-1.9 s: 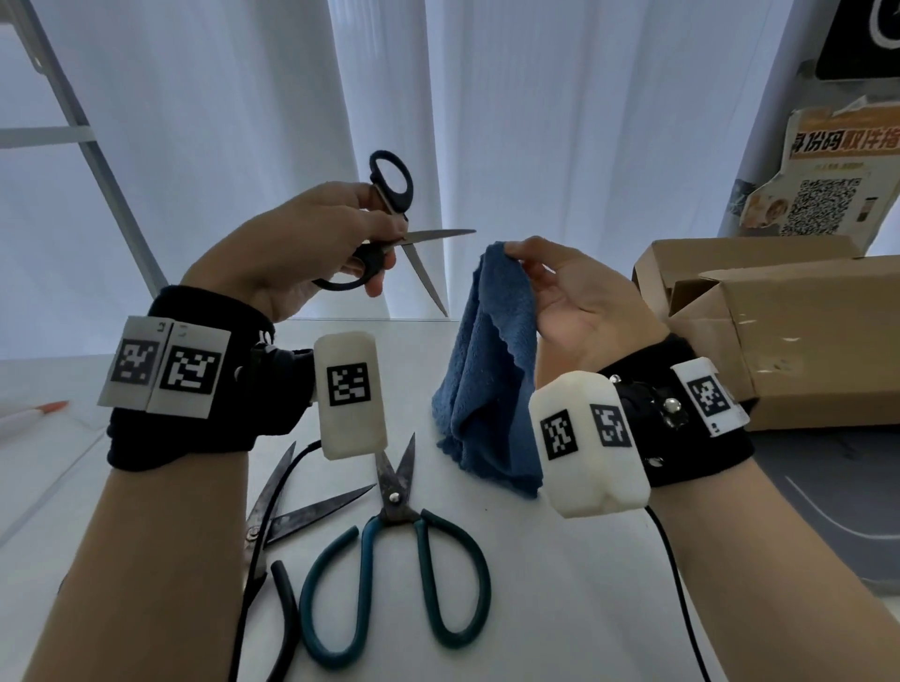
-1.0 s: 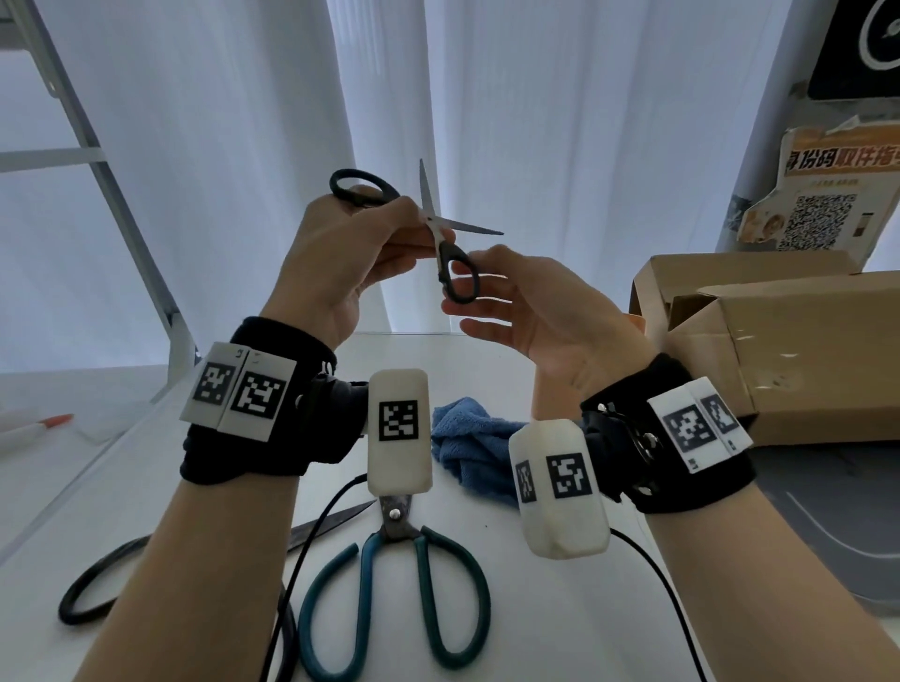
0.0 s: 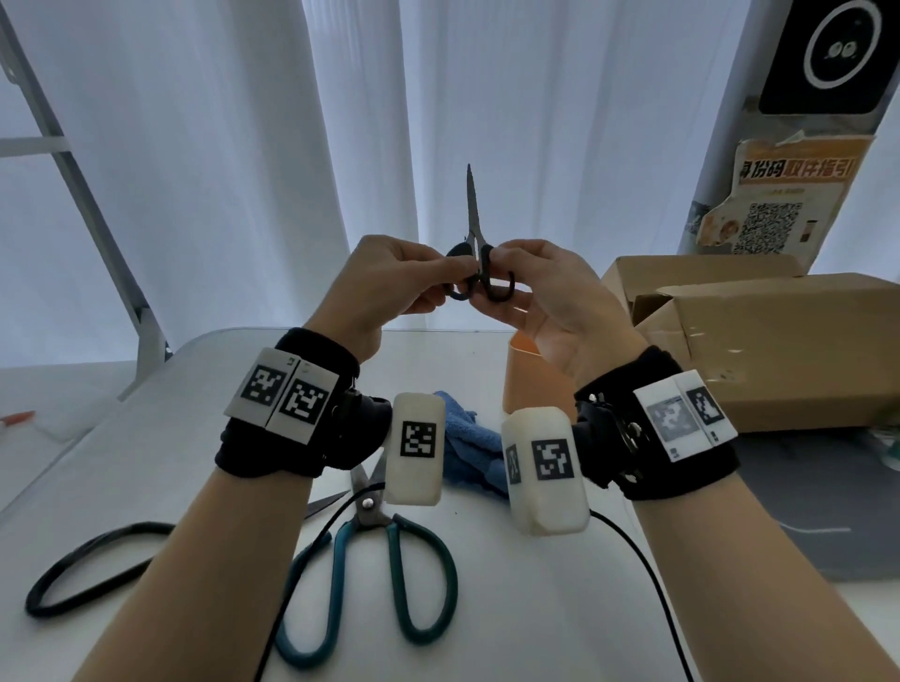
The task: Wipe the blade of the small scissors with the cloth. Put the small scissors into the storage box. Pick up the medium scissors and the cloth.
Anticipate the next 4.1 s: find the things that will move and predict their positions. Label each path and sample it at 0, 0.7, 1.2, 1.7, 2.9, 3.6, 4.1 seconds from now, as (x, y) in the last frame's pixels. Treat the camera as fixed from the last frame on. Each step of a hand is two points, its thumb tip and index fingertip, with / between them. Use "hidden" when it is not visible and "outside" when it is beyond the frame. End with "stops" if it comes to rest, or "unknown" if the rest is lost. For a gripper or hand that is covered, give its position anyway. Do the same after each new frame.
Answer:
small black-handled scissors: (477, 246) (566, 356) (563, 366) hidden hidden hidden hidden
medium teal-handled scissors: (370, 530) (370, 530) (370, 530) (370, 530) (389, 411) (432, 331) (384, 350)
left hand: (472, 254)/(465, 276) (572, 315)/(548, 354) (568, 344)/(550, 359) (402, 446)/(410, 441) (343, 416)/(339, 410) (385, 301)/(387, 303) (378, 322)/(381, 329)
right hand: (495, 255)/(498, 250) (581, 334)/(574, 342) (572, 345)/(580, 363) (436, 428)/(450, 439) (447, 398)/(439, 397) (487, 332)/(498, 347) (504, 351)/(466, 377)

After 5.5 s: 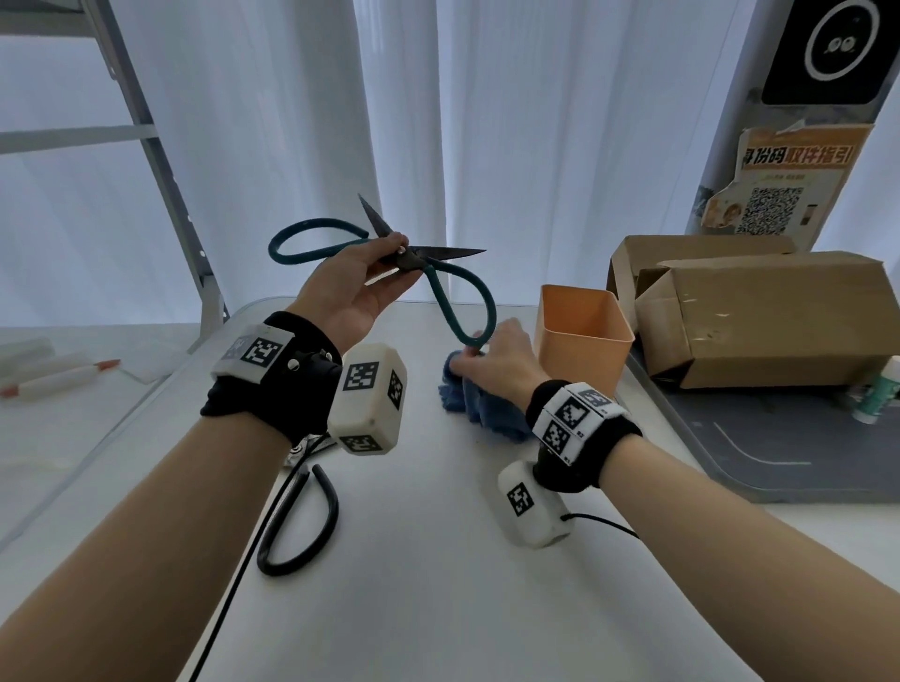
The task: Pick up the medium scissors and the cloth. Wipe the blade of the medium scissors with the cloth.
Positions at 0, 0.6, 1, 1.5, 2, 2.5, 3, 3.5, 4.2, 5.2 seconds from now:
blue cloth: (482, 401) (497, 326) (510, 315) (471, 306) (467, 312) (466, 321) (470, 327) (474, 326) (470, 326) (467, 323)
medium teal-handled scissors: (405, 262) (417, 254) (427, 250) (437, 261) (433, 258) (438, 258) (443, 260) (449, 261) (445, 256) (440, 259)
left hand: (402, 239)/(403, 244) (431, 230)/(436, 234) (436, 224)/(442, 227) (449, 234)/(447, 238) (442, 230)/(442, 234) (452, 236)/(449, 238) (457, 243)/(455, 242) (463, 242)/(458, 245) (453, 233)/(455, 236) (450, 235)/(451, 239)
right hand: (450, 359)/(464, 362) (512, 244)/(513, 257) (529, 202)/(522, 211) (512, 223)/(510, 235) (484, 226)/(472, 237) (463, 243)/(460, 246) (464, 265)/(465, 244) (469, 259)/(470, 245) (473, 252)/(472, 239) (449, 270)/(459, 245)

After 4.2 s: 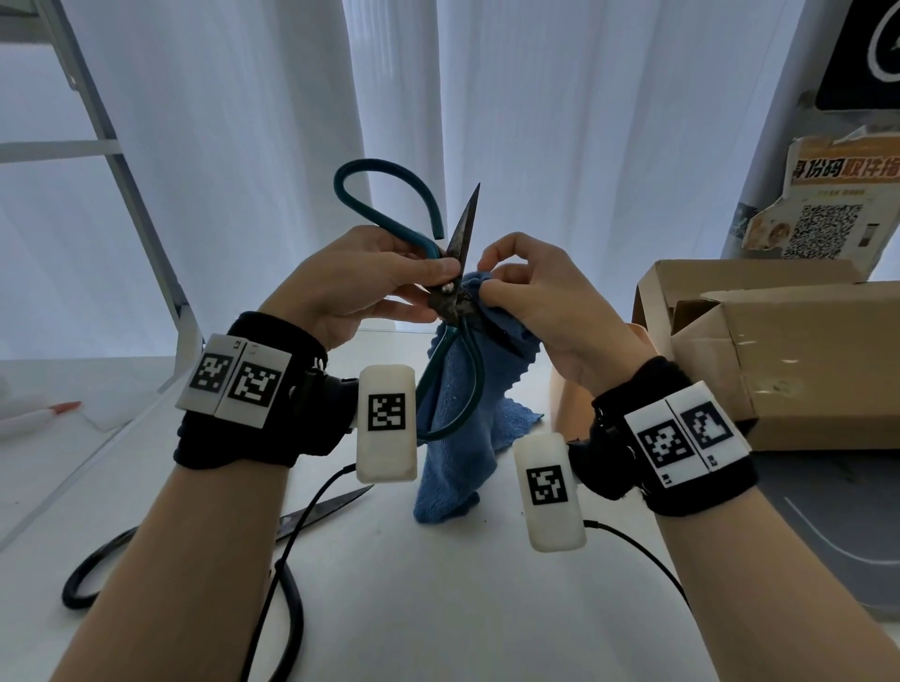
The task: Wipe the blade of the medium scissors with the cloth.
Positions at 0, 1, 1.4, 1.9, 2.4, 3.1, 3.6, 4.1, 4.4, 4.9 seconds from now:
blue cloth: (475, 401) (474, 402) (466, 406) (467, 402) (467, 382) (470, 386) (476, 359) (468, 350) (469, 382) (486, 341)
medium teal-handled scissors: (444, 293) (439, 297) (435, 290) (458, 267) (453, 255) (457, 258) (438, 246) (440, 246) (449, 250) (424, 243)
left hand: (455, 265)/(457, 267) (452, 267)/(452, 271) (448, 261)/(451, 266) (468, 277)/(461, 282) (454, 251)/(457, 229) (463, 230)/(454, 223) (438, 219)/(431, 211) (442, 219)/(435, 211) (452, 220)/(447, 211) (426, 217)/(421, 209)
right hand: (479, 287)/(478, 271) (450, 311)/(462, 279) (448, 301)/(461, 269) (472, 271)/(487, 247) (474, 264)/(496, 238) (465, 276)/(478, 248) (517, 233)/(513, 234) (477, 253)/(468, 261) (467, 268)/(477, 251) (506, 232)/(498, 224)

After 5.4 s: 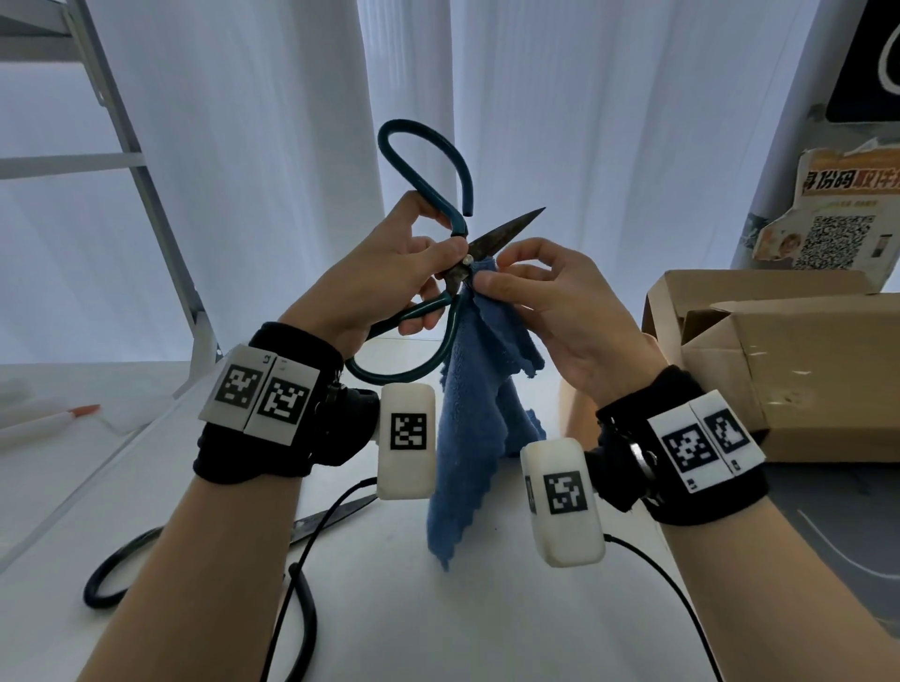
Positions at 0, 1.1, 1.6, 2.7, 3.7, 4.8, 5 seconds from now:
blue cloth: (481, 394) (486, 395) (498, 382) (487, 404) stops
left hand: (462, 238)/(454, 227) (475, 247)/(468, 240) (450, 239)/(442, 232) (446, 235)/(439, 226) (462, 252)/(456, 239) (464, 253)/(457, 242) (456, 246)/(446, 237)
right hand: (477, 276)/(495, 264) (488, 287)/(507, 281) (498, 266)/(483, 261) (474, 295)/(513, 282) (474, 311)/(500, 293) (471, 309)/(479, 295) (494, 289)/(483, 277)

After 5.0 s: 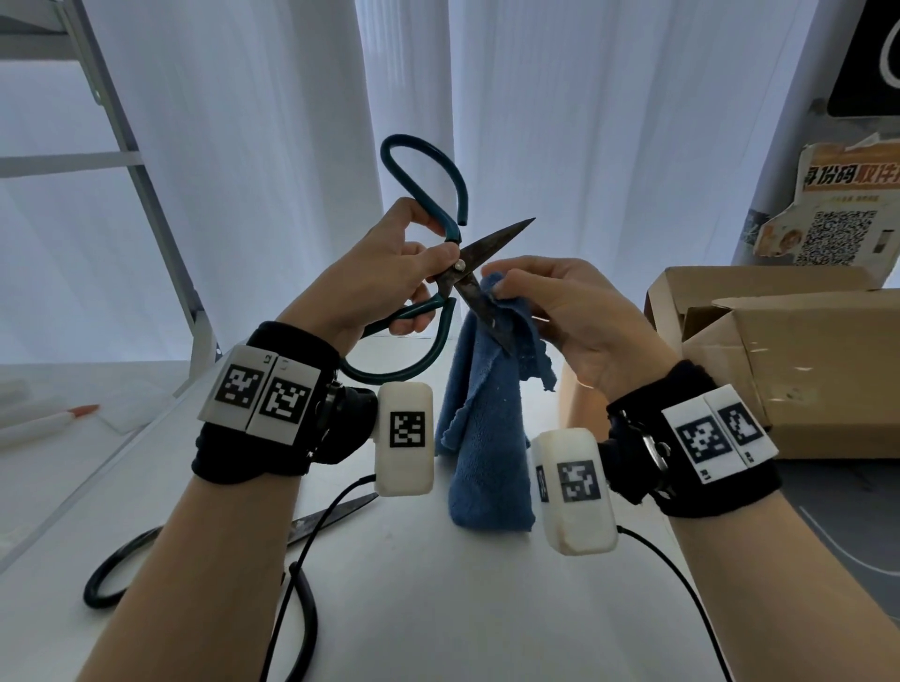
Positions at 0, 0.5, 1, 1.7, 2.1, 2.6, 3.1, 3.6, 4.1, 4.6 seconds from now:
blue cloth: (491, 405) (476, 366) (482, 394) (507, 390) (489, 397) (487, 399) (483, 398) (492, 392) stops
right hand: (494, 287)/(482, 274) (506, 253)/(489, 250) (484, 286)/(495, 268) (482, 284)/(501, 268) (488, 284)/(494, 267) (479, 295)/(492, 270) (474, 297)/(481, 267) (468, 292)/(481, 267) (475, 301)/(472, 268) (469, 290)/(473, 270)

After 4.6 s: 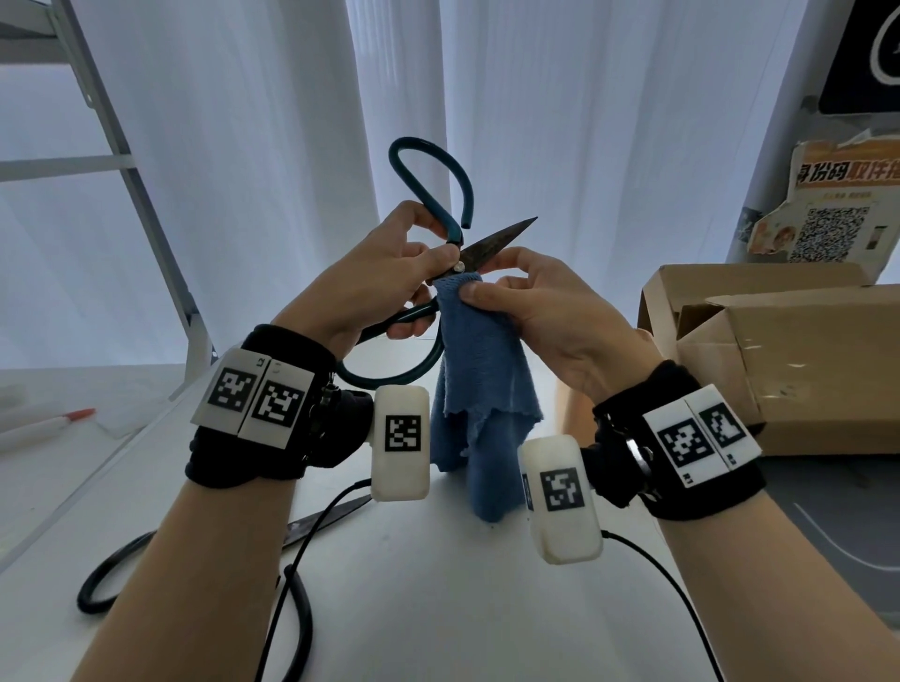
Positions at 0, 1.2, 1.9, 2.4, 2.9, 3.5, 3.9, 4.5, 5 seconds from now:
blue cloth: (485, 394) (487, 397) (489, 377) (462, 370) (467, 380) (470, 380) (477, 395) (483, 396) (469, 384)
medium teal-handled scissors: (451, 267) (449, 272) (417, 258) (415, 251) (409, 250) (422, 258) (442, 265) (438, 266) (421, 260)
left hand: (455, 247)/(450, 238) (452, 249)/(449, 243) (416, 234)/(411, 225) (414, 224)/(408, 216) (408, 226)/(402, 218) (423, 235)/(419, 226) (443, 240)/(439, 231) (438, 242)/(432, 233) (423, 235)/(415, 229)
right hand: (462, 291)/(466, 271) (456, 297)/(459, 279) (509, 275)/(498, 270) (459, 299)/(460, 276) (470, 272)/(461, 280) (496, 250)/(473, 248) (458, 286)/(479, 270) (482, 279)/(491, 271) (500, 299)/(467, 260)

